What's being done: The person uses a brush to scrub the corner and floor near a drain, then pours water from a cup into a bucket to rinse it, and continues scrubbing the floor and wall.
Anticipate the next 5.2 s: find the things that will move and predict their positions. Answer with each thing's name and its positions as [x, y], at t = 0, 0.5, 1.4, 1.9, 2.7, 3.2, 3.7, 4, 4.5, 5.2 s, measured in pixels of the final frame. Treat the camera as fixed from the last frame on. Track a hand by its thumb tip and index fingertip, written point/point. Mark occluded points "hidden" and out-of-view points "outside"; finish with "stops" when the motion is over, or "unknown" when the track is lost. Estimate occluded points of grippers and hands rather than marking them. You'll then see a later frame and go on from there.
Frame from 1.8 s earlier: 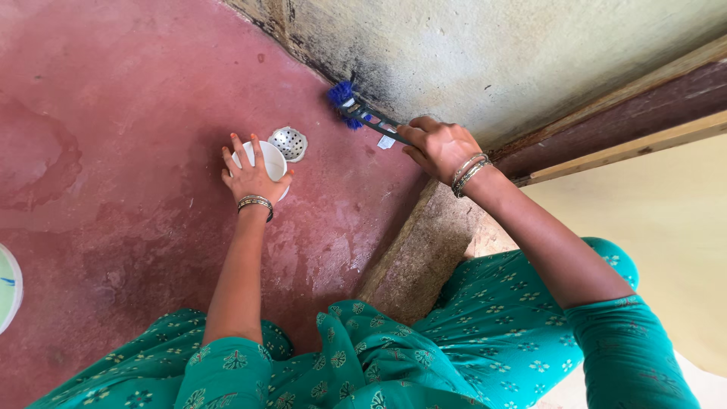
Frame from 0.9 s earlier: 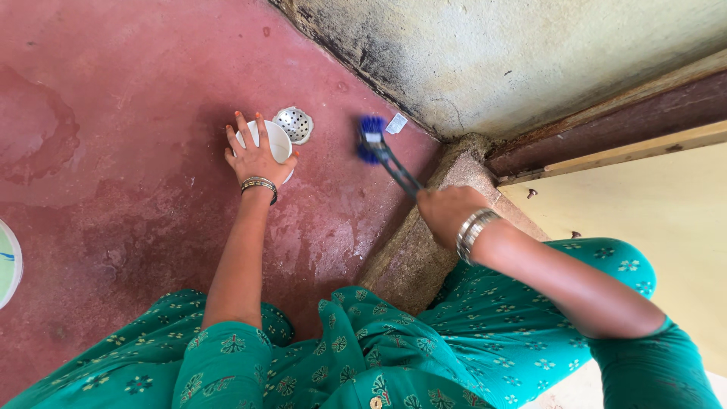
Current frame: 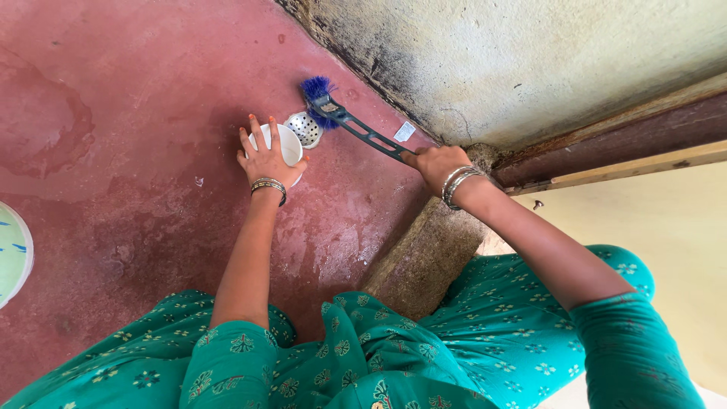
blue long-handled scrub brush: [369, 136] [365, 137] [363, 148] [362, 145] [352, 132] [343, 152] [375, 161] [430, 173] [430, 169] [329, 169]
white plastic cup: [276, 152] [246, 145] [220, 157] [215, 164] stops
left hand: [305, 161]/[270, 116] [276, 148]/[225, 108] [253, 155]/[198, 123] [255, 157]/[196, 126] [258, 160]/[199, 124] [282, 162]/[253, 105] [357, 171]/[368, 140] [406, 181]/[426, 152] [415, 173]/[398, 144] [323, 179]/[327, 179]
right hand: [430, 168]/[399, 152] [430, 167]/[400, 154] [444, 158]/[412, 159] [443, 155]/[412, 156] [422, 166]/[393, 152] [423, 177]/[392, 169] [446, 176]/[427, 162] [513, 199]/[494, 168] [489, 192]/[473, 164] [405, 172]/[411, 154]

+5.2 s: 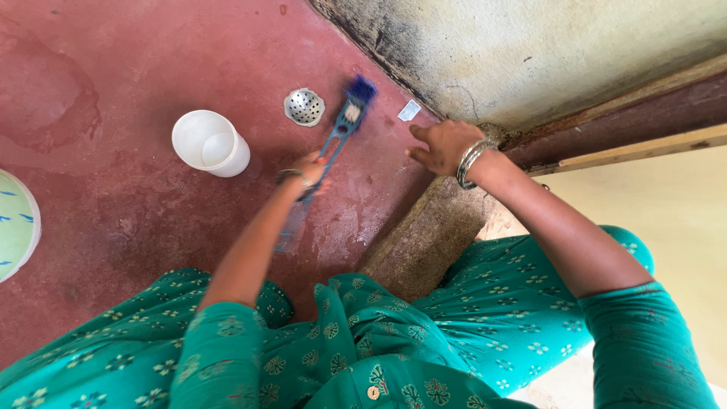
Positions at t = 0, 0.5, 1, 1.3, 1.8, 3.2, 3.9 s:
blue long-handled scrub brush: [328, 151] [295, 185] [381, 167] [343, 182] [349, 187] [381, 170] [347, 172]
left hand: [322, 161]/[327, 161] [293, 190]/[271, 199] [382, 174]/[362, 173] [335, 197]/[344, 170] [344, 200]/[354, 175] [378, 180]/[382, 151] [343, 187]/[346, 159]
right hand: [403, 153]/[412, 134] [421, 143]/[417, 126] [427, 143]/[426, 121] [425, 139]/[425, 119] [429, 134]/[427, 112] [447, 132]/[444, 109] [443, 132]/[441, 110]

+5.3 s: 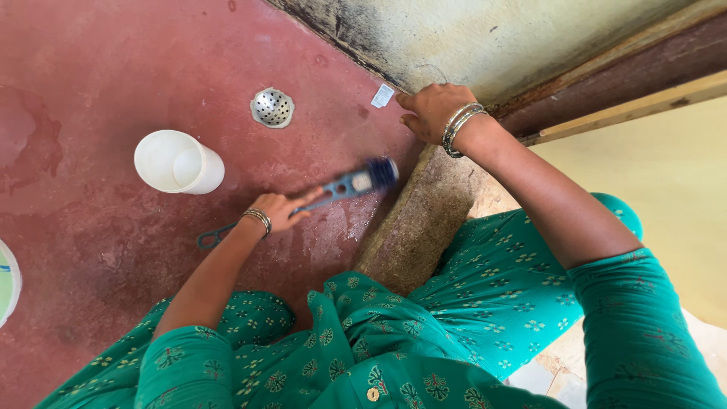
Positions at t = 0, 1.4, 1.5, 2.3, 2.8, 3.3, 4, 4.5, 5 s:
blue long-handled scrub brush: [312, 200] [336, 198] [340, 198] [339, 203] [325, 207] [390, 174] [315, 217] [386, 159] [354, 209]
left hand: [306, 215]/[317, 189] [333, 210]/[339, 186] [338, 212]/[345, 186] [336, 217]/[336, 199] [321, 223]/[330, 198] [396, 187]/[392, 155] [313, 230]/[327, 205] [386, 172]/[386, 146] [349, 225]/[353, 197]
right hand: [403, 120]/[398, 98] [422, 106]/[395, 57] [422, 106]/[395, 58] [423, 101]/[393, 61] [419, 99]/[387, 60] [419, 101]/[387, 58] [439, 83]/[415, 37] [442, 76]/[417, 26] [440, 70]/[412, 19]

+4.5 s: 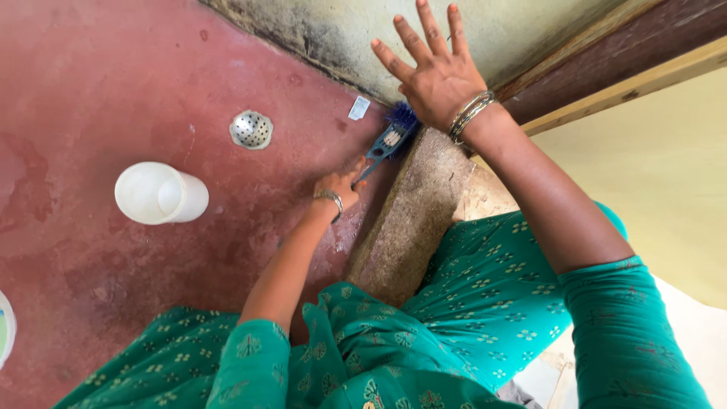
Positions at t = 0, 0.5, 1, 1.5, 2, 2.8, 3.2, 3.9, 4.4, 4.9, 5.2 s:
blue long-handled scrub brush: [363, 169] [335, 222] [326, 213] [377, 174] [325, 226] [271, 180] [324, 223] [304, 209] [325, 212] [298, 189] [274, 174]
left hand: [364, 182]/[362, 156] [332, 239]/[334, 210] [324, 226]/[328, 199] [380, 185]/[373, 157] [324, 241]/[329, 213] [281, 194]/[267, 169] [321, 237]/[321, 209] [303, 225]/[299, 202] [328, 228]/[313, 201] [298, 206]/[285, 201] [280, 188]/[266, 191]
right hand: [403, 88]/[372, 41] [401, 82]/[366, 35] [396, 80]/[364, 31] [392, 82]/[361, 37] [389, 81]/[361, 38] [389, 84]/[361, 42] [387, 86]/[355, 41] [386, 90]/[359, 46] [389, 94]/[362, 50] stops

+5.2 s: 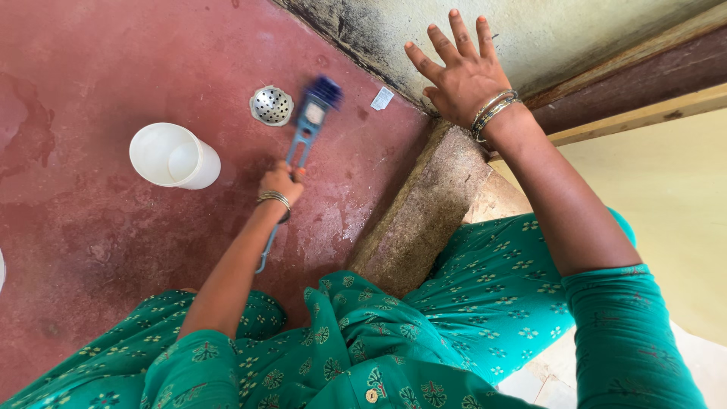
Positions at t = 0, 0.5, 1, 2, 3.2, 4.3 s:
blue long-handled scrub brush: [296, 156] [314, 171] [339, 186] [347, 178] [293, 173] [326, 209]
left hand: [301, 171]/[286, 172] [315, 185]/[301, 184] [338, 198]/[324, 194] [343, 189]/[331, 186] [298, 187]/[284, 192] [323, 220]/[312, 216]

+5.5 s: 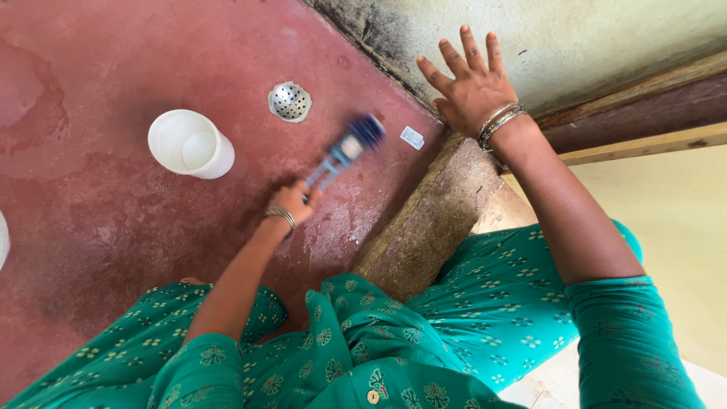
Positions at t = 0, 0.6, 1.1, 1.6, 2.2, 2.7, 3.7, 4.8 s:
blue long-handled scrub brush: [318, 181] [331, 167] [347, 183] [332, 143] [355, 181] [330, 140] [308, 140] [338, 213]
small white sachet wrapper: [412, 137] [412, 137] [412, 137] [412, 137] [412, 137] [376, 107] [328, 67] [332, 70]
left hand: [319, 193]/[305, 194] [336, 179]/[320, 178] [346, 196]/[334, 194] [336, 156]/[320, 159] [356, 192]/[342, 189] [336, 150]/[318, 153] [316, 153]/[300, 157] [338, 225]/[323, 222]

